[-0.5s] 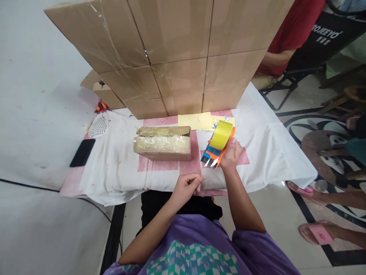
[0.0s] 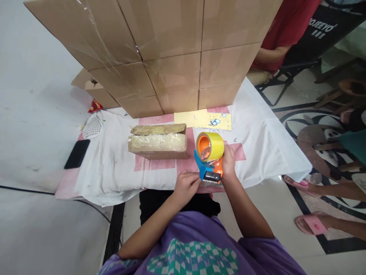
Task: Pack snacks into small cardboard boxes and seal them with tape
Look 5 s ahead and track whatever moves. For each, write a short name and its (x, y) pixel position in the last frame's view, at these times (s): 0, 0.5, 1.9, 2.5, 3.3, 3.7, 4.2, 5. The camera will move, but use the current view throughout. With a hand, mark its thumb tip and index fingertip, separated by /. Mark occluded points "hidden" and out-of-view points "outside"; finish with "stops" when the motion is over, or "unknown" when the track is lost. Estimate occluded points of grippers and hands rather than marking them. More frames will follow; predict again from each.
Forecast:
orange and blue tape dispenser with yellow tape: (227, 147) (243, 155) (210, 138) stops
small white and blue sticker: hidden hidden hidden hidden hidden (223, 115) (187, 148) (183, 146)
left hand: (203, 178)/(202, 189) (166, 162)/(168, 163) (153, 145)/(153, 135) (156, 153)/(157, 145) (156, 153)/(157, 147) (157, 153)/(156, 146) (151, 152)/(151, 146) (153, 151)/(150, 146)

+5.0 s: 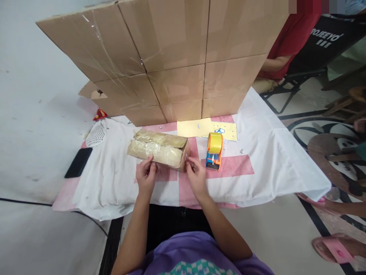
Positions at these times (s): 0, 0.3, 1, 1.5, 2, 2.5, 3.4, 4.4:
small taped cardboard box: (158, 150) (157, 150) (158, 151) (155, 153) (208, 119) (264, 82) hidden hidden
small cardboard box with taped flaps: (100, 99) (100, 99) (100, 99) (100, 99) (100, 99) (100, 99) (100, 99) (57, 98)
left hand: (155, 163)/(152, 157) (156, 164)/(152, 158) (158, 163)/(152, 156) (156, 168)/(150, 160) (165, 181)/(165, 171) (173, 183)/(177, 175) (132, 144)/(135, 147) (79, 122)/(63, 117)
right hand: (188, 163)/(185, 158) (183, 173)/(186, 154) (179, 178)/(185, 156) (175, 176)/(187, 138) unknown

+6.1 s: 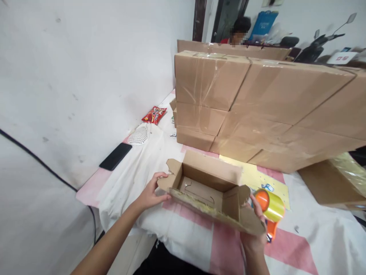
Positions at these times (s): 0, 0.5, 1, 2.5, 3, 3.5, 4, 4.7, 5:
small cardboard box with taped flaps: (209, 196) hidden hidden (205, 188) (200, 197) (206, 199) (216, 208) (214, 194) (217, 205)
red snack packet: (154, 115) (154, 115) (155, 120) (213, 195) (211, 200) (215, 210) (218, 221) hidden hidden
left hand: (165, 196)/(163, 175) (165, 126)/(162, 123) (141, 110)/(143, 107) (193, 184)/(199, 189) (188, 188)/(196, 192) (194, 195)/(200, 196) (174, 243)/(173, 208) (182, 200)/(178, 182) (183, 200)/(180, 177)

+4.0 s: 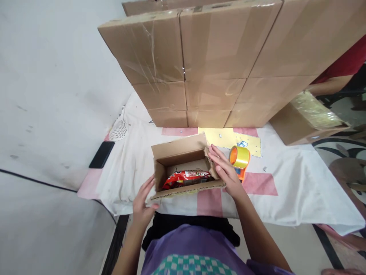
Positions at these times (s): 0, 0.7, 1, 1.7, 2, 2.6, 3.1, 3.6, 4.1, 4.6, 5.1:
orange and blue tape dispenser with yellow tape: (239, 162) (239, 162) (239, 162) (239, 162) (237, 165) (252, 181) (254, 183) (261, 177) (262, 180) (292, 203) (330, 233)
small cardboard box with taped flaps: (184, 170) (185, 160) (187, 167) (187, 168) (187, 169) (185, 174) stops
left hand: (155, 203)/(151, 180) (159, 172)/(153, 160) (160, 172)/(152, 154) (192, 185)/(189, 166) (191, 184)/(190, 166) (215, 197)/(216, 186) (251, 221)/(252, 231) (246, 224)/(247, 223) (243, 222)/(241, 222) (250, 239)/(246, 248) (226, 220)/(223, 224)
right hand: (216, 167)/(207, 155) (217, 150)/(220, 136) (214, 155)/(207, 146) (214, 173)/(209, 160) (248, 161)/(252, 155) (277, 184)/(253, 172) (283, 197)/(257, 194) (291, 184)/(267, 180) (304, 188)/(278, 188) unknown

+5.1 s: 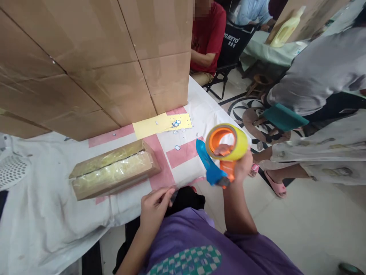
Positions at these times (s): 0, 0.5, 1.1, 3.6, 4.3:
orange and blue tape dispenser with yellow tape: (223, 154) (191, 140) stops
small cardboard box with taped flaps: (114, 170) (114, 170) (114, 178) (124, 166) (124, 166)
left hand: (168, 188)/(170, 193) (157, 190)/(160, 181) (126, 196)/(122, 178) (134, 184)/(121, 175) (135, 184)/(121, 176)
right hand: (245, 145)/(223, 153) (199, 132)/(194, 135) (120, 178)/(123, 182) unknown

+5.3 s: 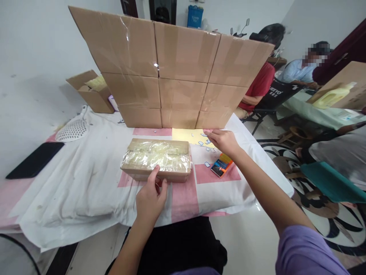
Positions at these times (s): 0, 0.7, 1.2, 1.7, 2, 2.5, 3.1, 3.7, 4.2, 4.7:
small cardboard box with taped flaps: (157, 160) (154, 162) (154, 162) (154, 162) (154, 162) (154, 162) (154, 162) (154, 162) (152, 159) (149, 159)
small white and blue sticker: (204, 134) (190, 156) (202, 155) (201, 157) (201, 156) (201, 157) (210, 157) (206, 160) (205, 150) (189, 162)
left hand: (164, 181)/(157, 167) (185, 160)/(187, 162) (192, 142)/(194, 141) (214, 126)/(215, 127) (218, 122)/(218, 124) (220, 130)/(219, 131) (216, 158)/(206, 162) (204, 156)/(202, 160) (179, 142)/(175, 137) (164, 141)/(159, 142)
right hand: (209, 136)/(204, 134) (195, 160)/(194, 166) (203, 157)/(202, 164) (204, 161)/(201, 167) (204, 159)/(198, 161) (203, 159)/(200, 164) (209, 162)/(204, 159) (209, 159)/(201, 157) (207, 150)/(205, 154) (192, 161)/(189, 163)

